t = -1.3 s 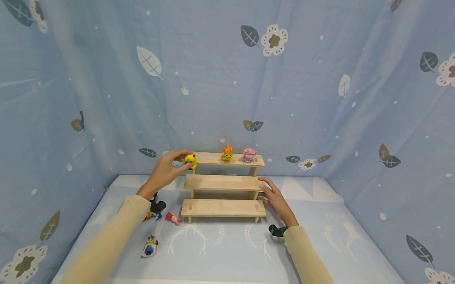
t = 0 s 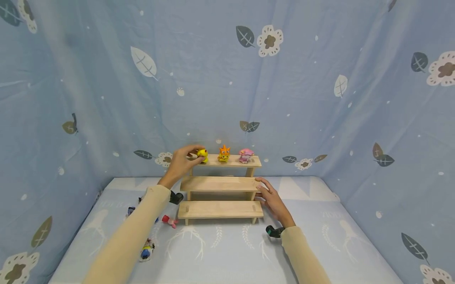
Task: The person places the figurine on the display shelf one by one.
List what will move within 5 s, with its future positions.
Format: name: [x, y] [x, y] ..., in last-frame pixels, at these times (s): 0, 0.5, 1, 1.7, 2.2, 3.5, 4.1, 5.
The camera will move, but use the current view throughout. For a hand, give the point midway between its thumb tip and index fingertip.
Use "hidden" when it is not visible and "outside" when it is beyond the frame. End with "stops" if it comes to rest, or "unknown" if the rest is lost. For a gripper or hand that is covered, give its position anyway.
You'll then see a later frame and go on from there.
left hand: [202, 153] [202, 153] [201, 152] [187, 155] [171, 178] [150, 225] [151, 241] [148, 249]

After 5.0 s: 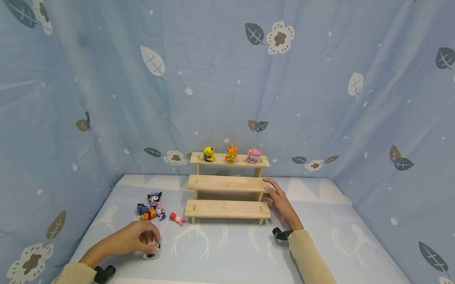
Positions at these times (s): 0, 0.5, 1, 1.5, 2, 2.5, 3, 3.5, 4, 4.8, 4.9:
squirrel figurine in white suit: [152, 247] [153, 241] [153, 234] [151, 221] [149, 214] [151, 214] [154, 210] [161, 200] [171, 190] [192, 181] [194, 181]
left hand: [155, 246] [157, 240] [158, 233] [155, 221] [152, 213] [154, 210] [156, 207] [164, 197] [173, 188] [192, 180] [194, 180]

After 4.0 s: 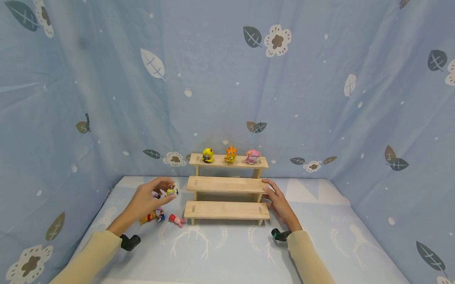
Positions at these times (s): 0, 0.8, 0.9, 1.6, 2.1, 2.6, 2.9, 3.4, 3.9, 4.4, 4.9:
squirrel figurine in white suit: [171, 191] [191, 182] [193, 182] [206, 180] [215, 180] [224, 179] [230, 179] [240, 178] [250, 180] [253, 180] [254, 181]
left hand: [172, 189] [192, 181] [193, 181] [207, 180] [217, 178] [225, 178] [231, 178] [242, 177] [251, 178] [254, 179] [256, 179]

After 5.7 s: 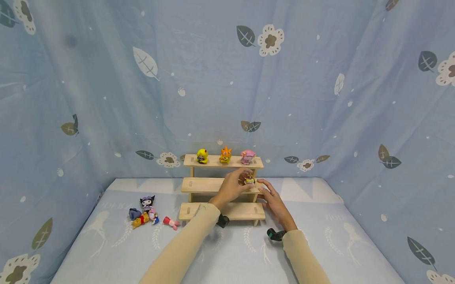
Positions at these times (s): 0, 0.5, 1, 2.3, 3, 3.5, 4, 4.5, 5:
left hand: [251, 179] [246, 178] [231, 179] [168, 189] [145, 208] [140, 209] [135, 212] [131, 215] [130, 212]

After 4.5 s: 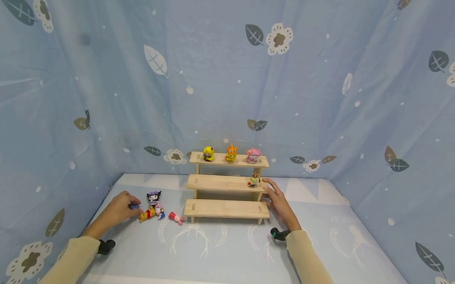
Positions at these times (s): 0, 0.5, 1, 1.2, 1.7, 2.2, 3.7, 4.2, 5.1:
dark blue-purple figurine: [134, 206] [134, 204] [137, 205] [141, 204] [145, 206] [146, 205] [140, 207] [140, 205] [144, 193]
left hand: [138, 210] [137, 207] [138, 209] [137, 207] [143, 210] [141, 206] [140, 211] [141, 208] [144, 192]

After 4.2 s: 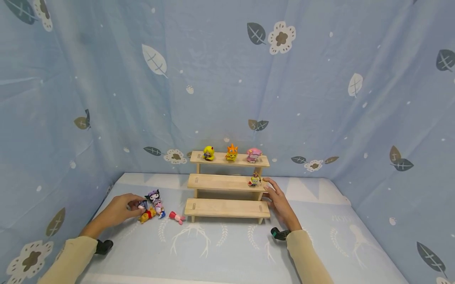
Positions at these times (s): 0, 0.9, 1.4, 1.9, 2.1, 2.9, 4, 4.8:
dark blue-purple figurine: [141, 205] [144, 193] [148, 191] [158, 187] [162, 186] [177, 183] [208, 178] [221, 180]
left hand: [142, 207] [144, 192] [149, 190] [159, 187] [164, 186] [179, 183] [210, 179] [223, 180]

